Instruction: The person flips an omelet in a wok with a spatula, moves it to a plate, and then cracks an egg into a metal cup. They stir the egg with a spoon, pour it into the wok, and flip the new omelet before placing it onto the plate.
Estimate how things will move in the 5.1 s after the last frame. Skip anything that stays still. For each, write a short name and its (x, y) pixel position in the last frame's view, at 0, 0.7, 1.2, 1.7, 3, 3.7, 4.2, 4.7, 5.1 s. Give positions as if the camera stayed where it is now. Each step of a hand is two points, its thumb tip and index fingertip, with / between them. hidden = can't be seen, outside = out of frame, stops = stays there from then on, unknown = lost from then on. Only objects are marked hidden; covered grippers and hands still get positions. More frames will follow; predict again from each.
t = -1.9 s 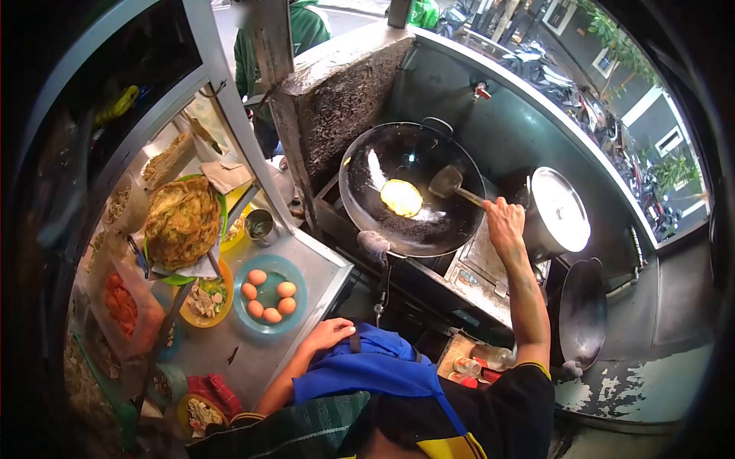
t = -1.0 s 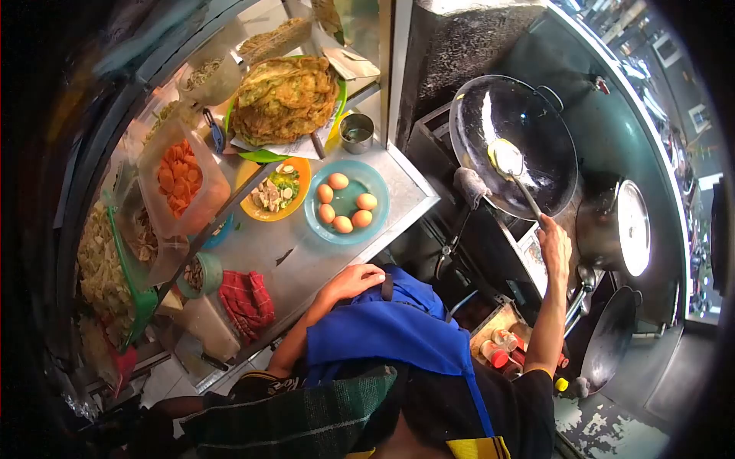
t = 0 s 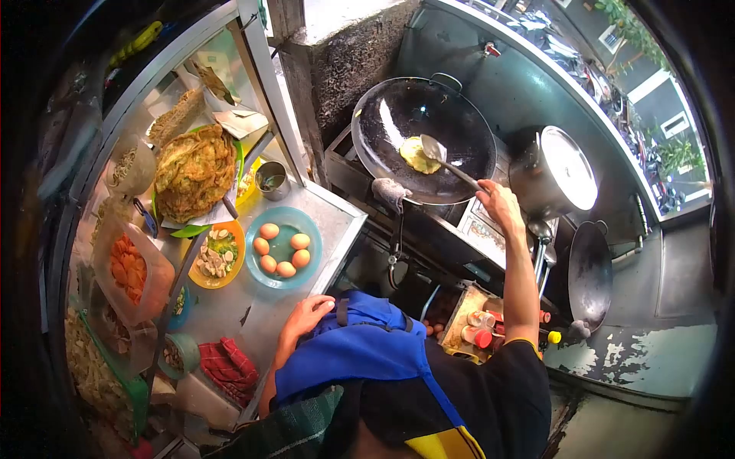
long metal spatula: (450, 168) (467, 183) (462, 182) (445, 166) (467, 176) (416, 168) (404, 165) stops
small yellow omelet: (419, 155) (419, 155) (419, 155) (419, 150) (442, 147) (387, 139) (373, 133) stops
left hand: (332, 305)/(332, 301) (331, 303)/(332, 299) (327, 305)/(329, 302) (329, 303)/(330, 298) (337, 302)/(338, 298) (339, 302)/(340, 299) (373, 277)/(369, 271) (396, 265)/(385, 260) (396, 265)/(389, 259)
right hand: (479, 193)/(480, 182) (504, 180)/(501, 169) (500, 183)/(495, 171) (472, 179)/(468, 166) (478, 215)/(484, 206) (437, 208)/(441, 195) (427, 199)/(430, 187) (422, 199)/(427, 186) (420, 200)/(424, 188)

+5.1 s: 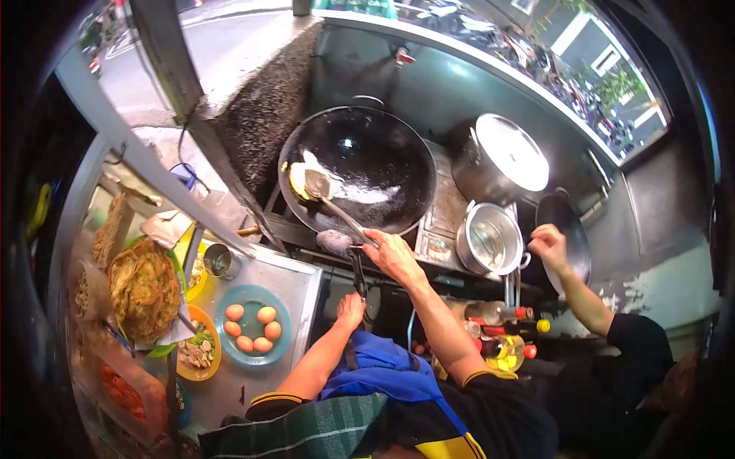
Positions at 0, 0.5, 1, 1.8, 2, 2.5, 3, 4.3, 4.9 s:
small yellow omelet: (302, 181) (309, 179) (303, 181) (317, 180) (312, 183) (303, 185) (304, 188) (294, 196) (296, 197)
left hand: (366, 305)/(357, 302) (366, 304)/(359, 302) (366, 303)/(357, 299) (355, 320)/(347, 310) (351, 332)/(345, 321) (338, 337)/(333, 323) (324, 342)/(318, 330) unknown
right hand: (366, 248)/(367, 232) (367, 249)/(368, 231) (367, 248)/(368, 231) (349, 237)/(353, 226) (351, 236)/(351, 221) (346, 234)/(348, 221) (358, 236)/(360, 222) (353, 243)/(356, 228) (373, 242)/(372, 228)

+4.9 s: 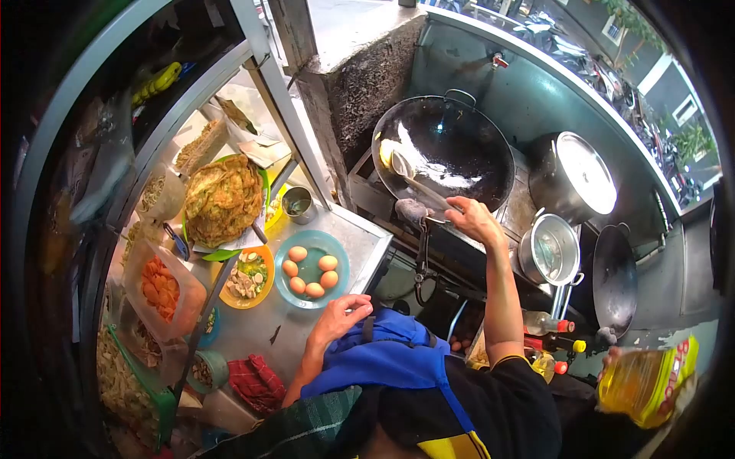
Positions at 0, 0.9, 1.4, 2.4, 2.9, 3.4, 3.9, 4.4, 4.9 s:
long metal spatula: (423, 188) (446, 194) (475, 159) (459, 204) (289, 225) (251, 235) (249, 265) (446, 223) (466, 222)
small yellow omelet: (390, 156) (402, 159) (456, 130) (369, 160) (209, 193) (215, 188) (223, 195) stops
left hand: (369, 310)/(369, 306) (366, 310)/(366, 308) (356, 312)/(355, 307) (355, 320)/(356, 316) (346, 325)/(347, 317) (336, 333)/(339, 325) (343, 340)/(346, 331) (369, 324)/(370, 321) (413, 288)/(408, 276)
right hand: (450, 212)/(451, 202) (500, 200)/(493, 191) (488, 173)/(484, 168) (535, 265)/(532, 235) (412, 263)/(394, 225) (370, 266)/(343, 230) (398, 307)/(365, 264) (533, 319)/(534, 291) (489, 278)/(492, 263)

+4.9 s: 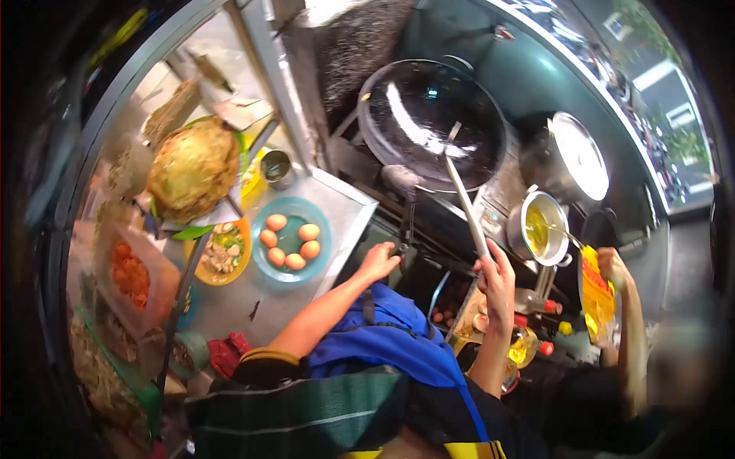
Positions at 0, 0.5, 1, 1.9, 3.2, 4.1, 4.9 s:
long metal spatula: (462, 195) (451, 222) (446, 218) (551, 265) (561, 230) (491, 165) (445, 145)
left hand: (398, 259)/(392, 245) (407, 251)/(401, 246) (406, 250)/(400, 243) (408, 252)/(401, 246) (407, 253)/(398, 245) (356, 312)/(355, 311) (319, 269)/(317, 269)
right hand: (485, 256)/(487, 240) (467, 271)/(468, 258) (460, 273)/(463, 259) (557, 306)/(564, 291) (573, 290)/(582, 270) (518, 208)/(512, 195) (464, 176)/(457, 176)

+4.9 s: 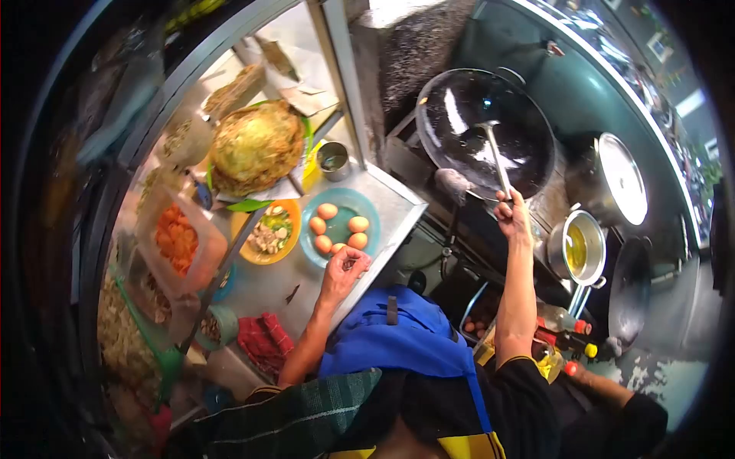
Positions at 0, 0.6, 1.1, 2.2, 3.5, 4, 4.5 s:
long metal spatula: (496, 155) (497, 175) (497, 175) (500, 177) (492, 175) (519, 167) (501, 159)
left hand: (366, 258)/(364, 259) (354, 268)/(355, 266) (343, 276)/(343, 273) (412, 276)/(411, 270) (502, 254)/(502, 237) (442, 268)/(445, 258) (350, 169)/(330, 152)
right hand: (513, 186)/(506, 186) (444, 253)/(444, 250) (441, 257)/(440, 253) (504, 229)/(514, 217) (480, 261)/(497, 253) (510, 245)/(522, 226) (501, 205)/(511, 188)

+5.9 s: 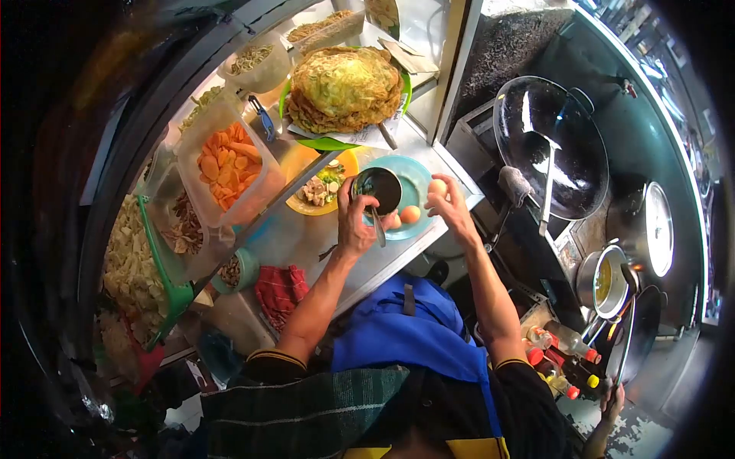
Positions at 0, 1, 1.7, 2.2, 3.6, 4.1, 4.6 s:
metal cup: (377, 192) (459, 255) (510, 352) (499, 410) (502, 423) (500, 418) (494, 405)
brown egg: (438, 188) hidden (520, 364) (520, 417) hidden hidden hidden
metal stirring spoon: (378, 226) hidden (491, 391) hidden hidden hidden (473, 423)
left hand: (394, 213)/(374, 199) (451, 282)/(446, 254) (494, 374)/(517, 354) (478, 420)/(502, 411) (483, 431)/(515, 432) (481, 434)/(514, 431) (479, 423)/(504, 420)
right hand: (430, 196)/(432, 180) (483, 257)/(493, 240) (511, 371)/(524, 371) (508, 421)/(524, 419) (490, 443)/(508, 440) outside/(509, 455) (509, 439)/(519, 437)

